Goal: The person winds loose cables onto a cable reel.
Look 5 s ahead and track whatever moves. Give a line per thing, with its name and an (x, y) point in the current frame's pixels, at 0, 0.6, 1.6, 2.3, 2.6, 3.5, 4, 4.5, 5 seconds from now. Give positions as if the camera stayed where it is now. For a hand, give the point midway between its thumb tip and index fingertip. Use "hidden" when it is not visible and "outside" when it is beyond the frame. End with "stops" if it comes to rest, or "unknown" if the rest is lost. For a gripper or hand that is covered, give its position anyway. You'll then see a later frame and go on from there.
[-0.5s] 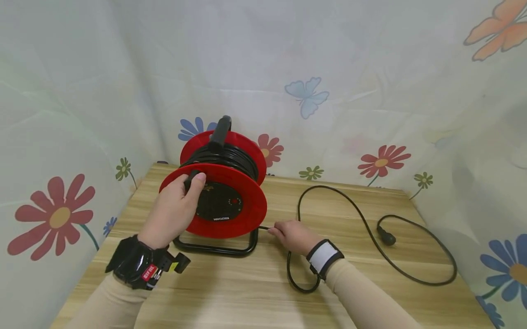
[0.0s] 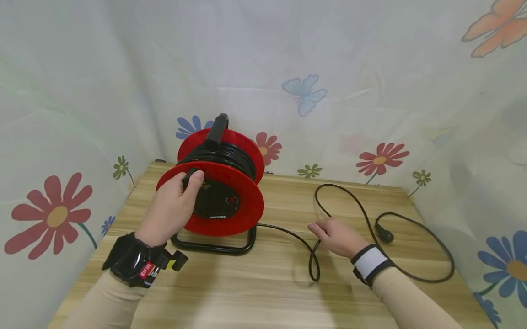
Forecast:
left hand: (207, 183) (212, 184) (214, 183) (214, 183) (221, 185) (234, 190) (244, 194) (253, 200) (261, 212)
right hand: (315, 231) (362, 247) (333, 252) (347, 244) (343, 244) (336, 245) (331, 245) (328, 246) (316, 244)

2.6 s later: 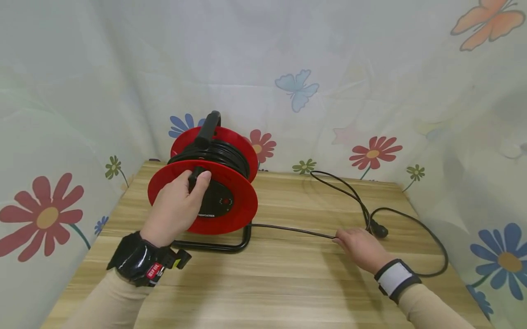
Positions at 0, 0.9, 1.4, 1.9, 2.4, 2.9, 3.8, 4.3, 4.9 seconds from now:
black power cable with plug: (361, 201) (361, 204) (361, 206) (361, 207) (362, 209) (361, 210) (360, 211) (360, 213) (360, 208)
left hand: (213, 182) (226, 187) (236, 191) (245, 197) (254, 209) (256, 222) (247, 235) (235, 240) (235, 240)
right hand: (338, 240) (331, 241) (325, 242) (323, 242) (311, 241) (295, 237) (276, 233) (265, 232) (323, 222)

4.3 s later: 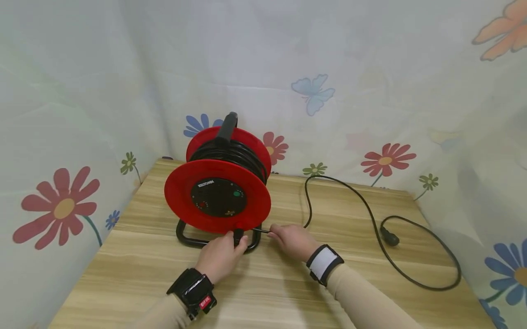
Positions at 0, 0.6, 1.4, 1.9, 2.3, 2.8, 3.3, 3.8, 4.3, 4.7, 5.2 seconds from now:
black power cable with plug: (373, 219) (374, 214) (390, 217) (387, 218) (387, 219) (386, 219) (378, 223) (364, 229) (361, 232) (363, 236) (365, 238)
left hand: (246, 241) (246, 241) (244, 242) (238, 241) (227, 241) (217, 239) (205, 235) (195, 230) (188, 224) (185, 222) (179, 212)
right hand: (276, 234) (335, 227) (366, 230) (360, 236) (352, 237) (344, 237) (334, 236) (325, 237) (317, 238) (312, 238) (300, 237)

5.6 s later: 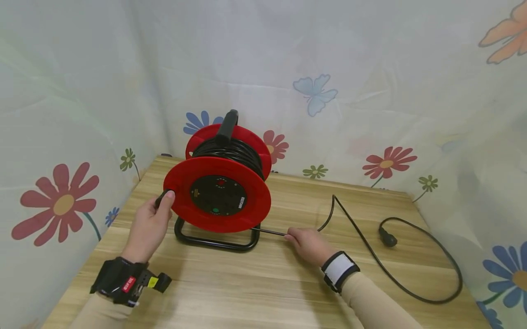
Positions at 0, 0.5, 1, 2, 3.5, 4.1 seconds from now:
black power cable with plug: (365, 240) (367, 243) (368, 244) (368, 246) (391, 218) (390, 217)
left hand: (178, 204) (181, 196) (192, 184) (198, 183) (206, 180) (216, 179)
right hand: (291, 237) (283, 237) (272, 234) (300, 226) (365, 228) (358, 228)

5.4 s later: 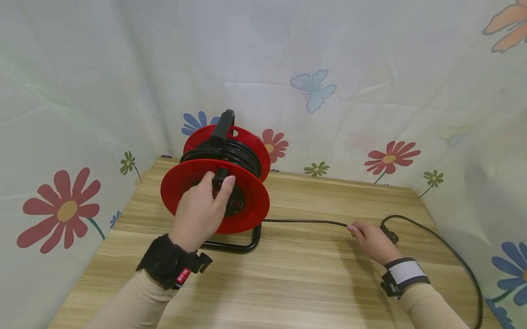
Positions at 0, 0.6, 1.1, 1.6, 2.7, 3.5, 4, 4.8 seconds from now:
black power cable with plug: (395, 216) (342, 226) (338, 227) (333, 228) (321, 226) (405, 298) stops
left hand: (233, 186) (241, 188) (245, 189) (252, 193) (262, 204) (261, 229) (258, 231) (250, 238)
right hand: (351, 229) (347, 229) (342, 230) (337, 230) (324, 229) (296, 225) (292, 226) (285, 228)

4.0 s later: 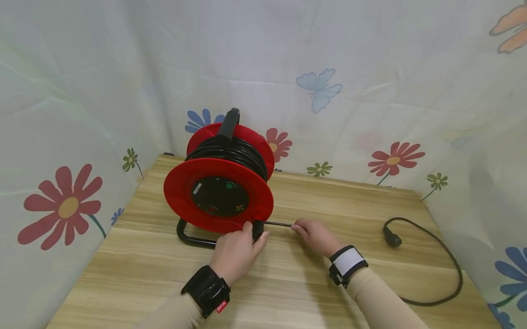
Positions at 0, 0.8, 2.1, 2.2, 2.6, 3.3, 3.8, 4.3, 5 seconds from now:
black power cable with plug: (412, 302) (413, 302) (380, 234) (380, 236) (374, 238) (362, 240) (362, 242) (359, 242) (348, 242)
left hand: (263, 234) (254, 240) (249, 244) (247, 244) (240, 244) (223, 242) (213, 239) (207, 235) (195, 231)
right hand: (295, 228) (289, 230) (389, 237) (386, 238) (378, 239) (363, 239) (354, 241) (349, 241) (338, 241)

